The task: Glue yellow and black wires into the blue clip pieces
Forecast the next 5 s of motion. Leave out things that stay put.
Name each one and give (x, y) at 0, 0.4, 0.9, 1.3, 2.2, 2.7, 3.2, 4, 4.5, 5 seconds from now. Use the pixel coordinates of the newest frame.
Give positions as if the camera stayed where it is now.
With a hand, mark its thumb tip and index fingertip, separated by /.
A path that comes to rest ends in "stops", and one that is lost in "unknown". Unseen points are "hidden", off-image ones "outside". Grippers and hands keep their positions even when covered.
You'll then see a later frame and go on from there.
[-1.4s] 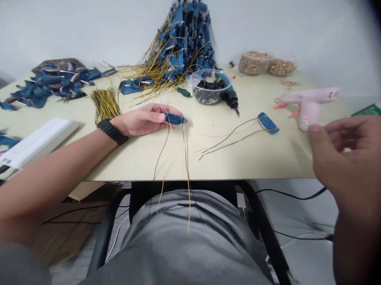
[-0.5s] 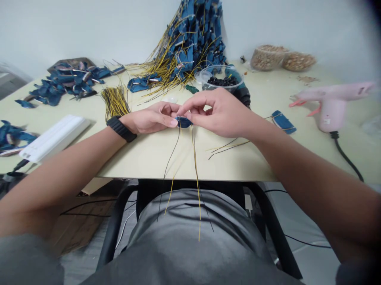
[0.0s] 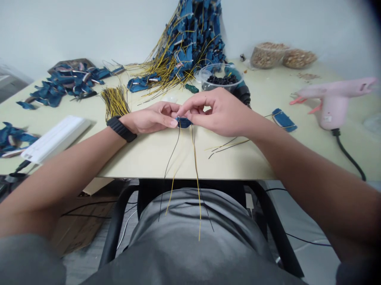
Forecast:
blue clip with yellow and black wires: (185, 122) (185, 122) (185, 122) (184, 122) (174, 111) (96, 70) (135, 85) (158, 99) (148, 70) (200, 56)
blue clip with yellow and black wires: (284, 120) (284, 120) (274, 115) (269, 112) (242, 89) (160, 52) outside hidden hidden hidden
left hand: (180, 129)/(188, 121) (177, 126)/(189, 117) (178, 128)/(188, 118) (177, 127)/(189, 118) (157, 121)/(185, 107) (20, 72)/(140, 66) (105, 87)/(156, 80) (143, 88)/(168, 96) (120, 29)/(168, 70) (125, 41)/(142, 66)
right hand: (183, 118)/(176, 121) (282, 92)/(280, 99) unknown

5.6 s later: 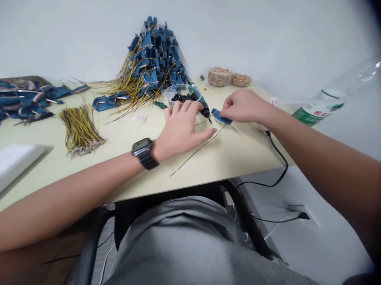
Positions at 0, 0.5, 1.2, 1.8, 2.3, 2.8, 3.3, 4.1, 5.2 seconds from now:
blue clip with yellow and black wires: (221, 117) (230, 123) (228, 125) (232, 128) (233, 128) (233, 128) (233, 127) (234, 128) (236, 127)
left hand: (215, 131)/(204, 116) (234, 126)/(224, 116) (231, 133)/(224, 118) (235, 138)/(226, 121) (236, 138)/(227, 122) (236, 138)/(229, 123) (235, 138)/(229, 123) (236, 138)/(229, 123) (246, 126)/(234, 111)
right hand: (225, 116)/(225, 117) (232, 120)/(232, 123) (232, 122)/(229, 126) (249, 138)/(238, 133) (247, 139)/(235, 133) (245, 139)/(235, 134) (245, 141)/(234, 134) (247, 140)/(237, 133) (253, 137)/(248, 128)

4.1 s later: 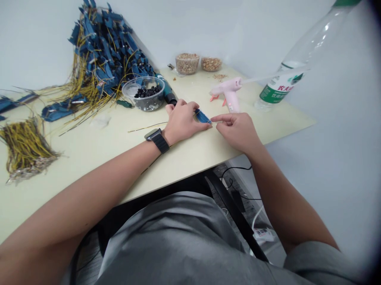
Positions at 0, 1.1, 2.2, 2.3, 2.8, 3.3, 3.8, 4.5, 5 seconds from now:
left hand: (209, 127)/(201, 113) (215, 113)/(202, 99) (105, 128)/(92, 139) (104, 127)/(91, 139) (113, 132)/(98, 139) (107, 128)/(91, 137) (107, 131)/(92, 138) (100, 136)/(87, 137) (108, 126)/(94, 135)
right hand: (218, 128)/(209, 122) (223, 123)/(217, 115) (142, 123)/(145, 127) (141, 123)/(144, 127) (139, 120)/(145, 125) (137, 118)/(141, 124) (140, 115)/(142, 118) (140, 116)/(132, 115) (138, 115)/(131, 115)

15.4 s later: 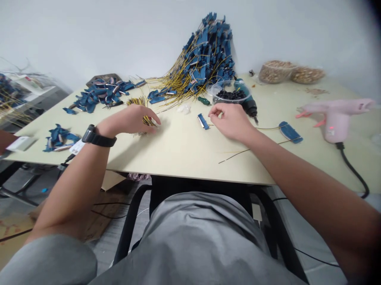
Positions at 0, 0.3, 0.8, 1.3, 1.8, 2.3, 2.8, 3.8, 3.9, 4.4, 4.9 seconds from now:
yellow and black wire pair: hidden hidden (106, 51) (136, 96) (162, 133) (169, 140) (172, 134) (175, 110) (176, 110) (187, 121) (201, 119)
left hand: (154, 131)/(158, 127) (152, 107)/(151, 110) outside/(90, 7) unknown
right hand: (213, 118)/(209, 120) (213, 117)/(209, 120) (215, 118)/(209, 119) (201, 122)/(206, 124) (204, 128)/(206, 126) (201, 121)/(201, 123) (202, 121)/(203, 124) (205, 117)/(207, 120) stops

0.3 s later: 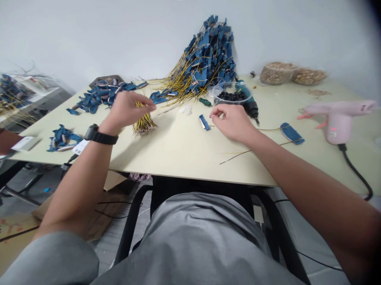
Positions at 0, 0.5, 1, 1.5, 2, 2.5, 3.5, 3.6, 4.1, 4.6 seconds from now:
yellow and black wire pair: hidden (109, 53) (138, 96) (164, 133) (170, 140) (173, 135) (177, 110) (177, 110) (188, 122) (202, 120)
left hand: (154, 108)/(153, 111) outside/(94, 11) unknown
right hand: (214, 118)/(210, 121) (216, 119)/(210, 120) (202, 123)/(207, 125) (205, 128)/(207, 127) (202, 122)/(202, 124) (203, 121)/(205, 125) (206, 117)/(208, 121) stops

